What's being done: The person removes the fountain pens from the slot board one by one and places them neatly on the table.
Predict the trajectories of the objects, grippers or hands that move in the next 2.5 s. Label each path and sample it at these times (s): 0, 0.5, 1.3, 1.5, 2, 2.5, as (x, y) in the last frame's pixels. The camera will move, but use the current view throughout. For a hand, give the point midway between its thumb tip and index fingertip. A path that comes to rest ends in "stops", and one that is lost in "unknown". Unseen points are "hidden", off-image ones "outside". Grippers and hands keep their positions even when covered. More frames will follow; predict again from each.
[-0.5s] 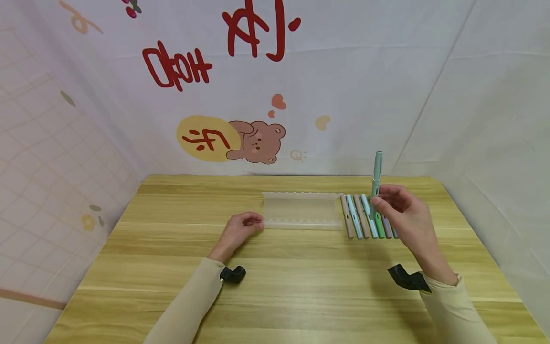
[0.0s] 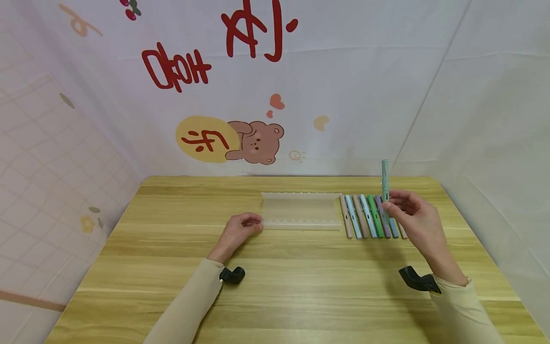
sage green fountain pen: (386, 190) (403, 195) (413, 202) (412, 204) (410, 210) (408, 215)
right hand: (389, 200) (408, 202) (418, 208) (418, 209) (416, 215) (412, 219)

